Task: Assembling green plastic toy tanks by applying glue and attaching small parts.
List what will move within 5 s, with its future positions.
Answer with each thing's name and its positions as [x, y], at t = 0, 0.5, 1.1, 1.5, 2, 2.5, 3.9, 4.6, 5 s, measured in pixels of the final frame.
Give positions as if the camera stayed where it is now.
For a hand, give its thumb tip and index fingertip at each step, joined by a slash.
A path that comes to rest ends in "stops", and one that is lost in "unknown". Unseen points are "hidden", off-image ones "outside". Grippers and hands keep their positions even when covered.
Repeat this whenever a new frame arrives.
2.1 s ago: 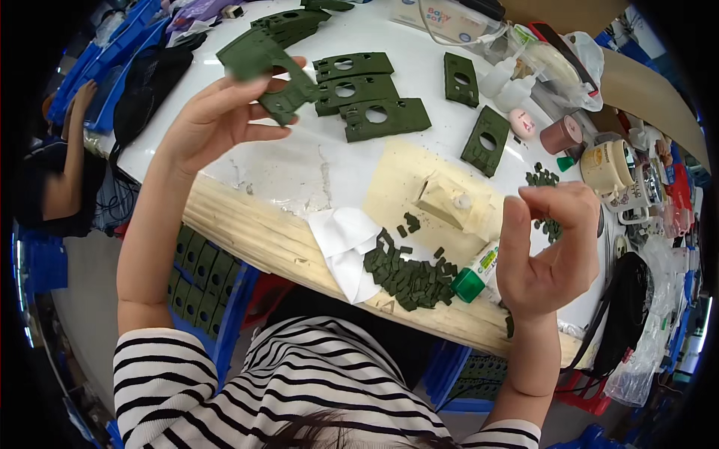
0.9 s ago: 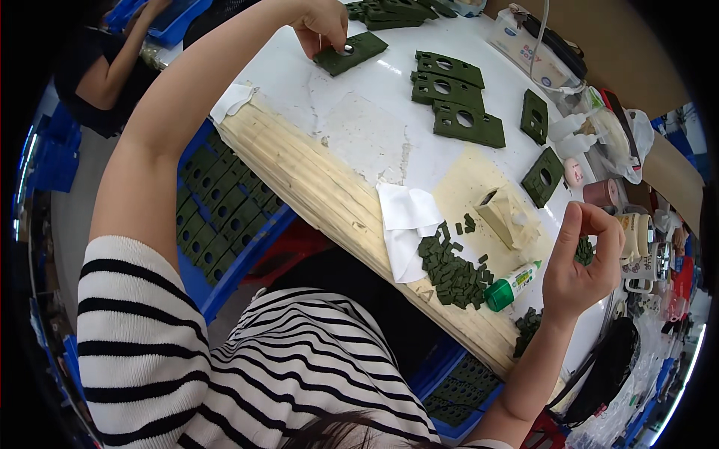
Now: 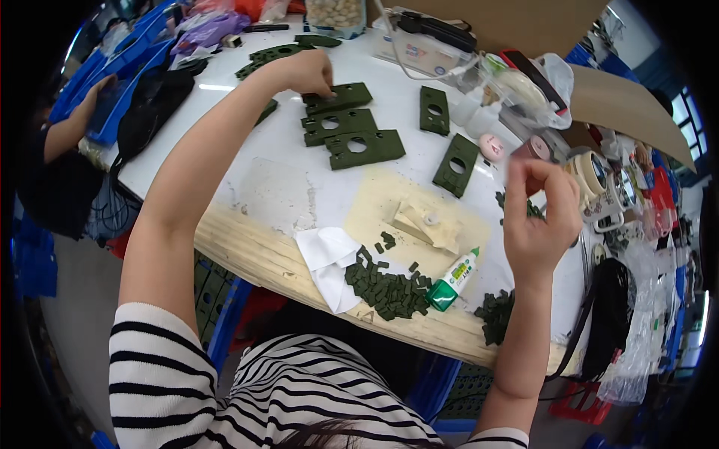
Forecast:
green toy tank hull: [338, 98] [389, 122] [424, 150] [429, 162] [432, 176] [436, 175] [442, 191] [423, 170] [416, 142]
small round green hatch: hidden hidden hidden hidden hidden hidden [509, 184] [496, 182] [487, 181]
left hand: [326, 97]/[323, 90] [350, 120]/[357, 102] [407, 156]/[412, 132] [418, 164]/[427, 144] [413, 157]/[432, 152] [417, 161]/[432, 154] [433, 159]/[453, 163] [430, 215]/[436, 134] [420, 177]/[421, 120]
right hand: [514, 166]/[520, 173] [526, 193]/[528, 190] [513, 207]/[516, 202] [513, 215]/[517, 208] [511, 210]/[516, 207] [513, 205]/[517, 206] [512, 184]/[508, 184] [469, 189]/[457, 187] [499, 177]/[486, 168]

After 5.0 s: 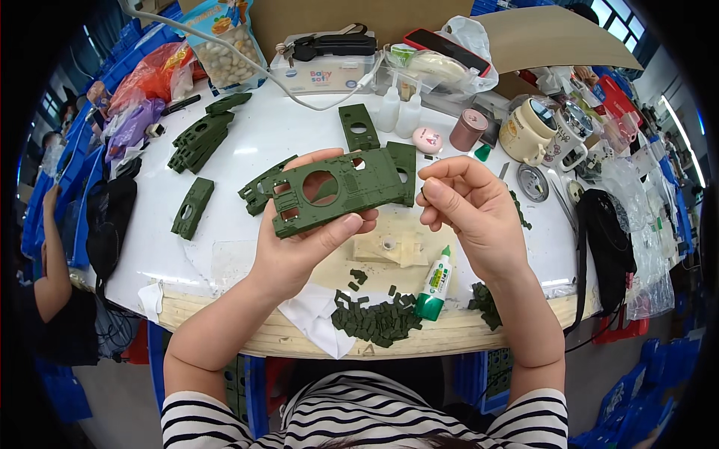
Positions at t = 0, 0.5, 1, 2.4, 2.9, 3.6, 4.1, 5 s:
green toy tank hull: [337, 189] [340, 193] [348, 203] [364, 235] stops
small round green hatch: [425, 191] [409, 197] [416, 193] [402, 209] [398, 209] hidden hidden hidden
left hand: [356, 217]/[339, 156] [361, 222]/[341, 158] [366, 233]/[353, 162] [380, 264]/[380, 194] [381, 266]/[379, 195] [381, 268]/[380, 194] [381, 268]/[382, 196] [378, 266]/[380, 200]
right hand: [434, 184]/[419, 177] [415, 212]/[407, 182] [423, 206]/[414, 183] [412, 218]/[410, 213] [408, 219]/[415, 211] [417, 213]/[424, 204] stops

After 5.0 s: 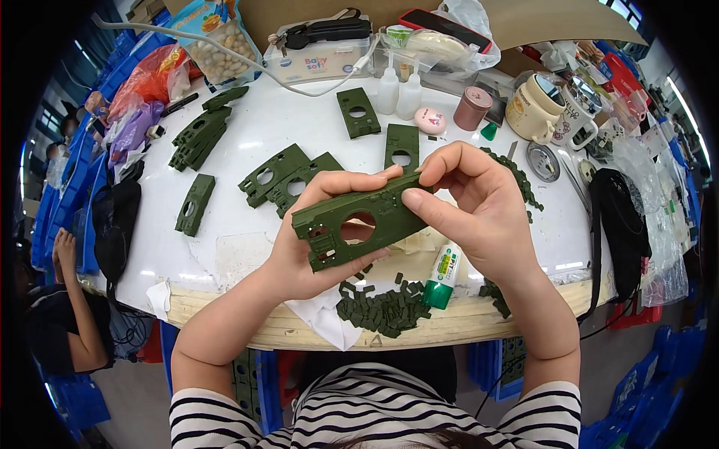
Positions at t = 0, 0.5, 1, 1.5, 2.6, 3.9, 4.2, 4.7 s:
green toy tank hull: [363, 221] [307, 152] [320, 152] [317, 155] [370, 205] [395, 241] stops
small rectangular green plastic part: hidden hidden hidden [395, 221] [421, 192] [386, 233] [385, 234] hidden
left hand: [380, 253]/[378, 184] [336, 180]/[311, 108] [348, 182]/[322, 117] [325, 179]/[319, 121] [369, 227]/[376, 154] [399, 275]/[397, 185] [399, 274]/[396, 191] [401, 277]/[404, 196]
right hand: [415, 199]/[423, 184] [393, 256]/[398, 245] [377, 294]/[381, 283] [403, 228]/[392, 210] [433, 201]/[429, 196] [394, 242]/[401, 232] stops

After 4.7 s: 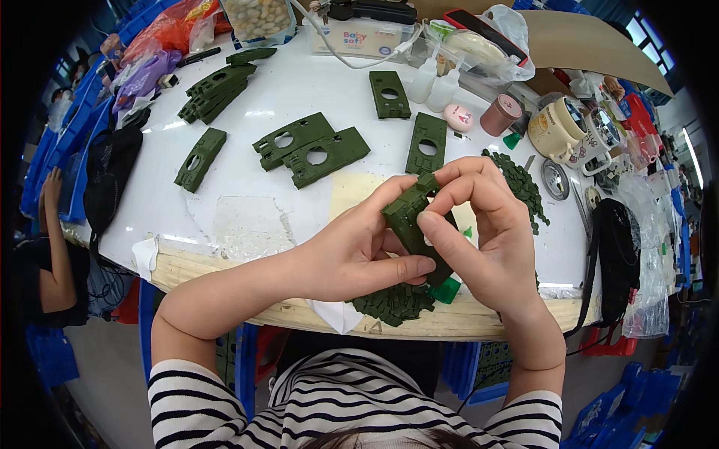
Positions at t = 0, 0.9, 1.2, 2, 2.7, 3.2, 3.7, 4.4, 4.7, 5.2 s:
green toy tank hull: [422, 228] [425, 235] [422, 235] [411, 261] [400, 257] [389, 171] [370, 157] [388, 152] [377, 152] [374, 144]
left hand: [421, 264]/[435, 184] [426, 266]/[435, 196] [423, 268]/[433, 198] [394, 270]/[431, 231] [391, 196]/[420, 225] [398, 207]/[403, 128] [368, 176]/[385, 118] [385, 169]/[403, 118] [376, 168]/[394, 118] [363, 154]/[388, 126]
right hand: [427, 226]/[436, 216] [426, 225]/[440, 212] [426, 228]/[439, 215] [453, 253]/[459, 175] [429, 286]/[431, 196] [426, 250]/[482, 162] outside [478, 406]/[495, 386] [528, 246]/[538, 250] [524, 247]/[536, 253]

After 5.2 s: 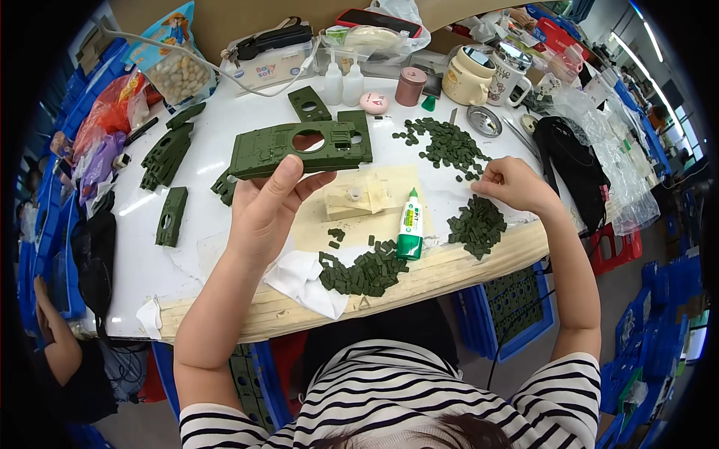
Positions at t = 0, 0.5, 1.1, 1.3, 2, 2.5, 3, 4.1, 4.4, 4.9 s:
green toy tank hull: [297, 148] [296, 148] [293, 141] [297, 149] [304, 152] [310, 154] [314, 155] stops
small rectangular green plastic part: hidden hidden hidden [374, 157] [366, 162] [364, 174] [362, 177] stops
left hand: [289, 158]/[305, 131] [286, 153]/[308, 126] [288, 145]/[300, 112] [295, 155]/[302, 120] unknown
right hand: [478, 190]/[492, 191] [470, 184]/[481, 186] [386, 135]/[374, 124] [380, 163]/[369, 149] [376, 165]/[374, 160] [373, 179]/[376, 169] [372, 181]/[374, 172] [371, 181]/[377, 169] stops

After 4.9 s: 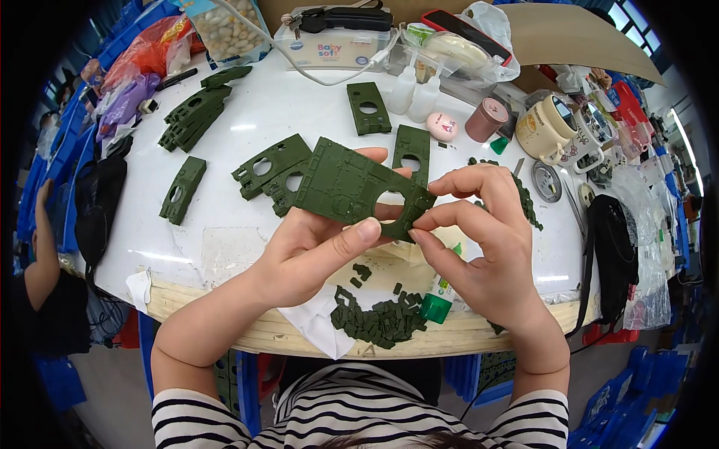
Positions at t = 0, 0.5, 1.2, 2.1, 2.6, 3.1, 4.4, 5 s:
green toy tank hull: [364, 190] [364, 192] [364, 192] [348, 169] [350, 172] [353, 173] [348, 183] [350, 190]
right hand: [427, 235]/[436, 225] [426, 234]/[432, 223] [427, 232]/[433, 221] [427, 234]/[412, 209] [417, 238]/[414, 211] [415, 251]/[431, 226] [421, 232]/[430, 225] [424, 229]/[430, 223]

